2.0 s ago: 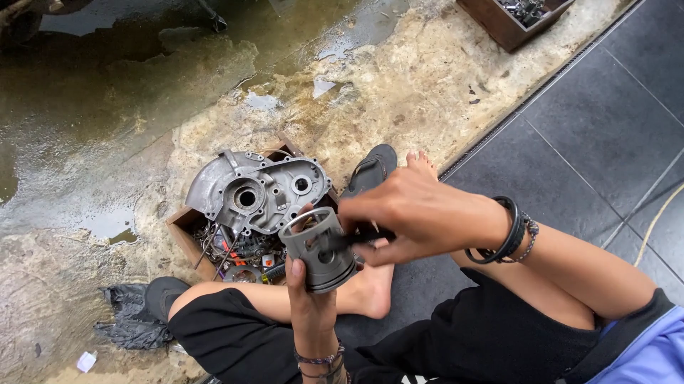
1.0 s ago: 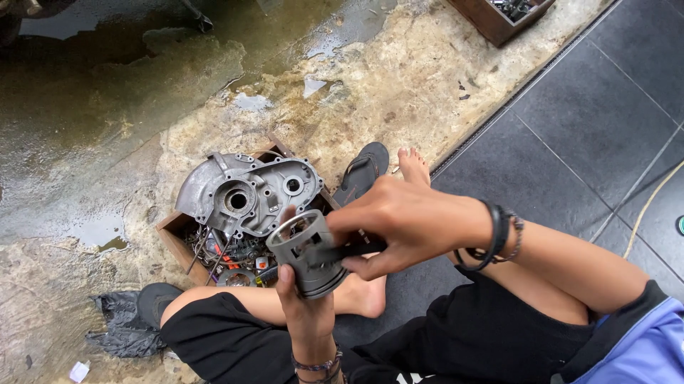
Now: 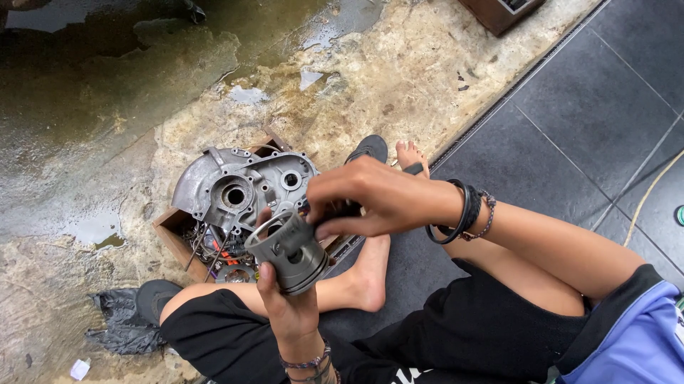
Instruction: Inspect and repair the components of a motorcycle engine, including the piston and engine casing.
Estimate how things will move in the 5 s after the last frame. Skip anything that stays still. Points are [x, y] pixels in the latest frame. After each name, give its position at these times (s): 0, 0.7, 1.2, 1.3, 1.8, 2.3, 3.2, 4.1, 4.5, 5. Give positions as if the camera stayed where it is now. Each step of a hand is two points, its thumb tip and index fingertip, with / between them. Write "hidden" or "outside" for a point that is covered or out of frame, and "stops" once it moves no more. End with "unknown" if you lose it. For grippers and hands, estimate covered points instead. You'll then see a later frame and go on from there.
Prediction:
gray metal piston: [287, 253] [303, 251] [296, 253] [296, 257] [298, 273] [303, 281] [299, 287] [303, 252] [309, 241] [322, 246]
black cleaning brush: [347, 206] [351, 189] [351, 201] [355, 184] [353, 199] [356, 205] [359, 216] [353, 208] [359, 193] [372, 193]
left hand: [263, 262]/[264, 217] [298, 270]/[288, 220] [270, 281]/[269, 232] [288, 294]/[284, 225] [299, 309]/[295, 236] [302, 320]/[302, 241] [307, 302]/[294, 233] [305, 270]/[293, 210] [294, 260]/[304, 221] [312, 274]/[312, 222]
right hand: [316, 236]/[319, 224] [332, 256]/[330, 223] [341, 299]/[333, 248] [340, 264]/[338, 221] [349, 279]/[338, 237] [357, 289]/[346, 248] [358, 309]/[347, 267] [343, 304]/[343, 256] [344, 292]/[345, 247] [360, 301]/[357, 252]

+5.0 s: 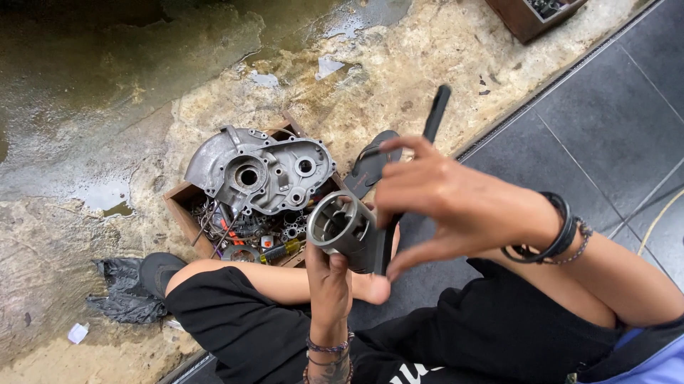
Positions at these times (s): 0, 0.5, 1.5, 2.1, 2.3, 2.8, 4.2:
gray metal piston: [344, 230] [338, 238] [328, 247] [333, 247] [344, 247] [400, 278] [343, 329]
black cleaning brush: [408, 179] [403, 179] [397, 185] [401, 199] [422, 183] [517, 271] [395, 316]
left hand: [335, 255]/[334, 207] [348, 272]/[329, 203] [334, 276]/[317, 209] [339, 278]/[319, 210] [352, 277]/[333, 207] [383, 301]/[398, 256] [333, 358]/[327, 266]
right hand: [387, 285]/[387, 237] [392, 271]/[387, 223] [377, 270]/[372, 224] [386, 301]/[379, 247] [392, 270]/[399, 226] [431, 334]/[458, 292] [399, 334]/[410, 323]

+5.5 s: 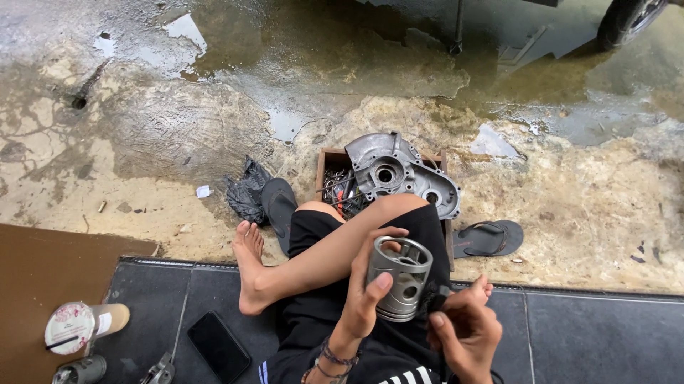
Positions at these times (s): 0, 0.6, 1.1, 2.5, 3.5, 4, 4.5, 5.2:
gray metal piston: [398, 278] [403, 293] [372, 280] [381, 268] [379, 277] [383, 281] [381, 278] [397, 284]
black cleaning brush: [438, 304] [462, 288] [416, 319] [431, 291] [422, 300] [432, 288] [421, 315] [432, 318]
left hand: [390, 273]/[404, 237] [394, 296]/[419, 249] [358, 283]/[385, 245] [381, 269]/[383, 228] [373, 278]/[385, 238] [376, 283]/[391, 241] [373, 283]/[388, 238] [393, 298]/[399, 244]
right hand: [434, 312]/[441, 322] [465, 293]/[467, 304] [410, 328]/[426, 324] [446, 299]/[432, 288] [424, 313]/[428, 292] [434, 296]/[436, 283] [422, 328]/[425, 310] [440, 332]/[432, 308]

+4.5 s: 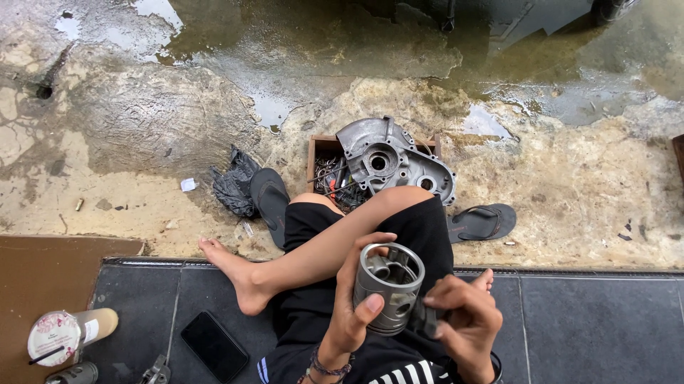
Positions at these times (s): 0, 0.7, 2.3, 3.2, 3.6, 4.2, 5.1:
gray metal piston: [388, 287] [405, 292] [389, 281] [399, 294] [420, 299] [418, 299] [370, 284]
black cleaning brush: [429, 319] [441, 323] [418, 324] [478, 298] [460, 271] [459, 278] [445, 294]
left hand: [381, 295]/[393, 241] [404, 310]/[404, 247] [381, 288]/[385, 238] [394, 313]/[396, 253] [303, 271]/[300, 252] [255, 320]/[237, 303] [374, 279]/[380, 246]
right hand: [431, 335]/[431, 312] [452, 341]/[439, 311] [420, 346]/[427, 311] [441, 368]/[444, 286] [422, 332]/[426, 272] [414, 333]/[425, 272] [446, 302]/[453, 291]

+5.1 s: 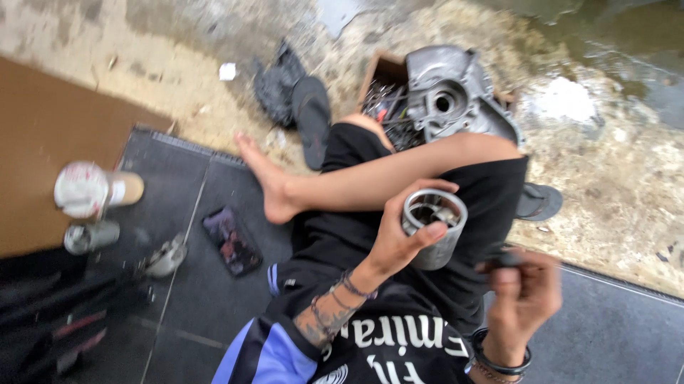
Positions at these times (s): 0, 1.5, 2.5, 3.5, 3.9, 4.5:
gray metal piston: [433, 227] [565, 259] [525, 232] [519, 203] [541, 191] [505, 176]
black cleaning brush: [502, 260] [579, 307] [550, 277] [552, 248] [538, 240] [506, 227]
left hand: [446, 222]/[454, 190] [581, 242]/[583, 211] [531, 201]/[553, 196] [521, 170]/[542, 169] [532, 155]/[558, 162] [495, 148]/[516, 142]
right hand: [504, 268]/[509, 259] [593, 320]/[587, 297] [544, 272]/[549, 263] [547, 243]/[549, 238] [539, 237]/[536, 229] [507, 226]/[506, 215]

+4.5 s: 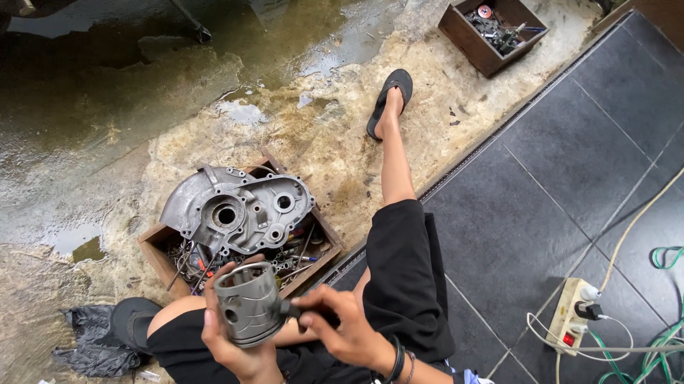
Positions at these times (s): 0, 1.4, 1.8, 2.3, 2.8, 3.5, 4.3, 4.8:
gray metal piston: [250, 304] [261, 315] [252, 314] [246, 323] [235, 321] [230, 322] [227, 319] [245, 315]
black cleaning brush: [305, 313] [313, 293] [309, 298] [311, 313] [300, 324] [296, 319] [298, 345] [307, 327]
left hand: [209, 312]/[233, 269] [218, 322]/[241, 276] [210, 323]/[231, 279] [206, 330]/[229, 290] [202, 328]/[223, 287] [200, 332]/[223, 288] [193, 327]/[213, 279] [211, 326]/[226, 278]
right hand: [303, 313]/[298, 302] [309, 299]/[304, 288] [299, 302]/[297, 291] [301, 318]/[299, 306] [298, 326]/[294, 315] [293, 323]/[292, 315] [291, 345]/[286, 333] [303, 329]/[302, 323]

